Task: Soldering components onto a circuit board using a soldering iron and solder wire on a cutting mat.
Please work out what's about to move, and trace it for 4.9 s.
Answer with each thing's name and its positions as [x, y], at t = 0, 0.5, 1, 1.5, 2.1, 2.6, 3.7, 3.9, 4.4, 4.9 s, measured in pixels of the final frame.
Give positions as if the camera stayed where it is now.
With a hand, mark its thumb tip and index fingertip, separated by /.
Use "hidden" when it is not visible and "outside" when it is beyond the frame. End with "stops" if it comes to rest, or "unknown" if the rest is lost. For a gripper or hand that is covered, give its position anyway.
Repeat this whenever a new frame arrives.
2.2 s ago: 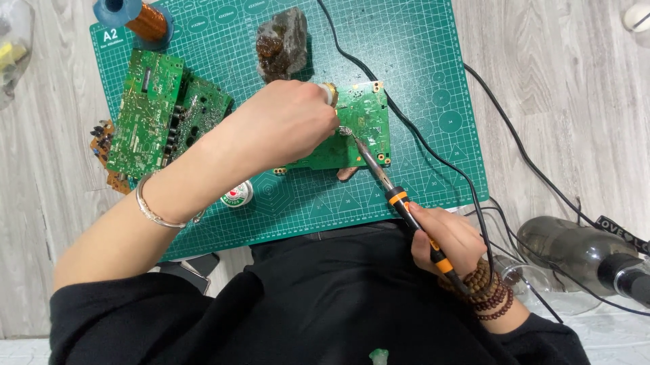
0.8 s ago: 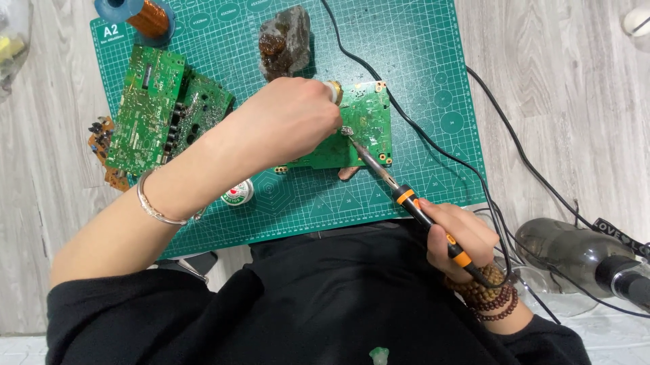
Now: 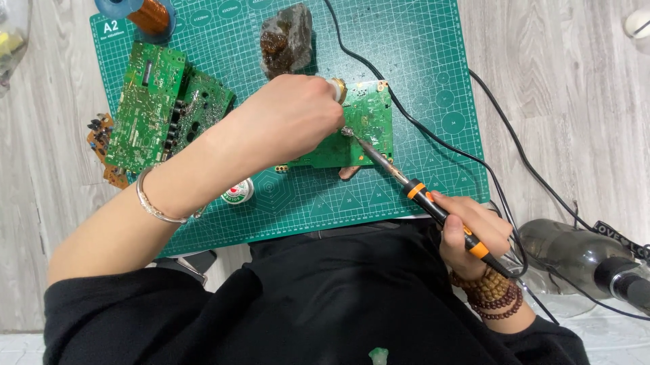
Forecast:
black and orange soldering iron: [415, 191] [414, 191] [414, 191] [412, 191] [402, 194] [404, 194] [398, 197] stops
thin metal tweezers: hidden hidden hidden hidden [332, 133] [333, 133] [334, 134] [329, 135] [316, 143] [317, 147]
left hand: [333, 116]/[313, 125] [335, 118]/[314, 125] [335, 120]/[315, 125] [334, 121]/[315, 126] [323, 123]/[310, 130] [320, 123]/[312, 133] [322, 123]/[313, 132] [320, 131]/[309, 140] [308, 149]/[311, 139] [310, 151]/[314, 143]
right hand: [448, 209]/[432, 194] [445, 208]/[429, 195] [444, 209]/[429, 194] [443, 212]/[427, 196] [429, 222]/[416, 203] [430, 221]/[418, 204] [420, 229]/[409, 209] [421, 229]/[413, 209] [424, 224]/[415, 206] [420, 224]/[411, 206]

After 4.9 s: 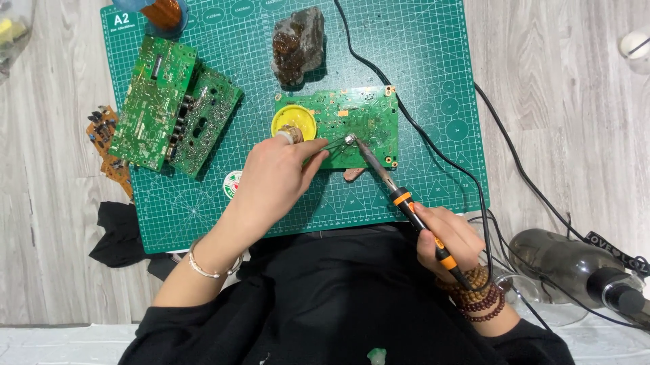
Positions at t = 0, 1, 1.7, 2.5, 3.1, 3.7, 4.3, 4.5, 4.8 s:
left hand: [320, 151]/[324, 144] [313, 159]/[318, 151] [315, 161]/[322, 153] stops

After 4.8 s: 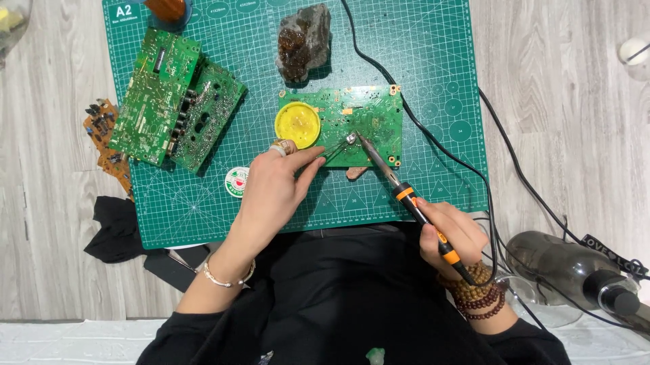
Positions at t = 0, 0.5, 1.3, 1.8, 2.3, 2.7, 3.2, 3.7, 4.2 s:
black and orange soldering iron: [406, 194] [402, 197] [403, 199] [399, 205] [405, 202] [402, 204] [404, 203] [398, 206] [398, 205]
right hand: [426, 223]/[417, 205] [423, 227]/[414, 210] [423, 230]/[415, 212] [419, 236]/[412, 217] [423, 233]/[417, 215] [420, 236]/[413, 216] stops

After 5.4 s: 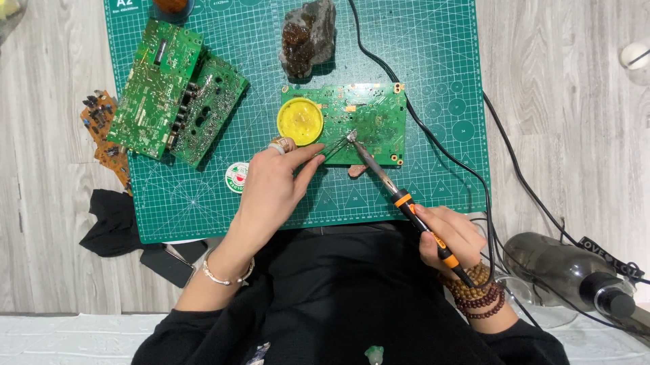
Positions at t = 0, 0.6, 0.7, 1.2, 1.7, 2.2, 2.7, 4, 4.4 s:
black and orange soldering iron: [403, 200] [418, 184] [414, 183] [419, 177] [427, 177] [445, 171] [447, 171] [440, 159] [437, 168]
thin metal tweezers: [328, 151] [328, 150] [327, 150] [326, 150] [326, 150] [321, 140] [322, 144] [331, 123] [331, 124]
small silver component: [352, 135] [352, 132] [352, 131] [349, 132] [349, 131] [349, 131] [349, 131] [360, 116] [357, 117]
left hand: [319, 157]/[323, 150] [318, 160]/[323, 152] [319, 159]/[323, 151] [317, 161]/[322, 152] [316, 159]/[321, 150] [312, 147]/[317, 140] [315, 153]/[318, 145] [322, 129]/[327, 124] [320, 131]/[327, 127]
right hand: [423, 231]/[415, 212] [454, 204]/[433, 190] [451, 202]/[432, 188] [456, 196]/[436, 184] [464, 194]/[444, 180] [488, 187]/[464, 171] [493, 183]/[468, 167] [487, 170]/[463, 158] [481, 185]/[459, 167]

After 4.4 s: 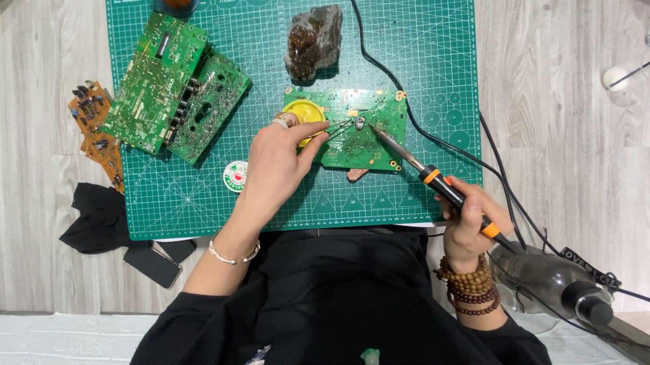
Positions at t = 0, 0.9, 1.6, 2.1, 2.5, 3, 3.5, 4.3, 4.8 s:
black and orange soldering iron: [432, 176] [441, 173] [468, 175] [455, 179] [435, 182] [447, 191] [444, 189] [430, 197] [418, 202]
thin metal tweezers: [333, 129] [329, 126] [337, 127] [338, 114] [343, 118] [330, 142] [338, 139] [339, 153] [338, 153]
small silver component: [360, 124] [361, 122] [360, 123] [362, 122] [362, 122] [362, 142] stops
left hand: [323, 135]/[329, 131] [321, 129]/[327, 126] [326, 129]/[334, 123] [331, 120]/[337, 114] [334, 126]/[340, 120] [320, 147]/[326, 141] [328, 143]/[334, 139] [330, 162]/[331, 152] [330, 163]/[331, 151]
right hand: [473, 193]/[451, 177] [485, 192]/[463, 173] [521, 182]/[489, 168] [510, 188]/[482, 172] [480, 195]/[456, 180] [495, 203]/[467, 190] [494, 200]/[467, 190] [463, 225]/[451, 201] [439, 233]/[436, 207]

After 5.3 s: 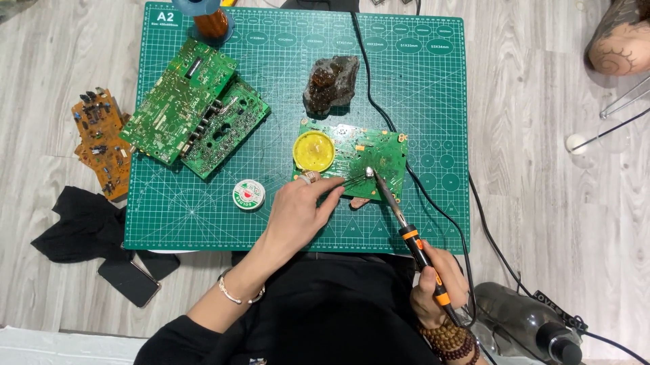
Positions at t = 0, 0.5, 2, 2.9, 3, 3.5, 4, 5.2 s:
right hand: [426, 264]/[423, 243] [423, 266]/[421, 245] [418, 268]/[418, 246] [405, 269]/[412, 248] [405, 270]/[411, 249] [406, 269]/[412, 249] [410, 268]/[416, 247] [421, 264]/[421, 243]

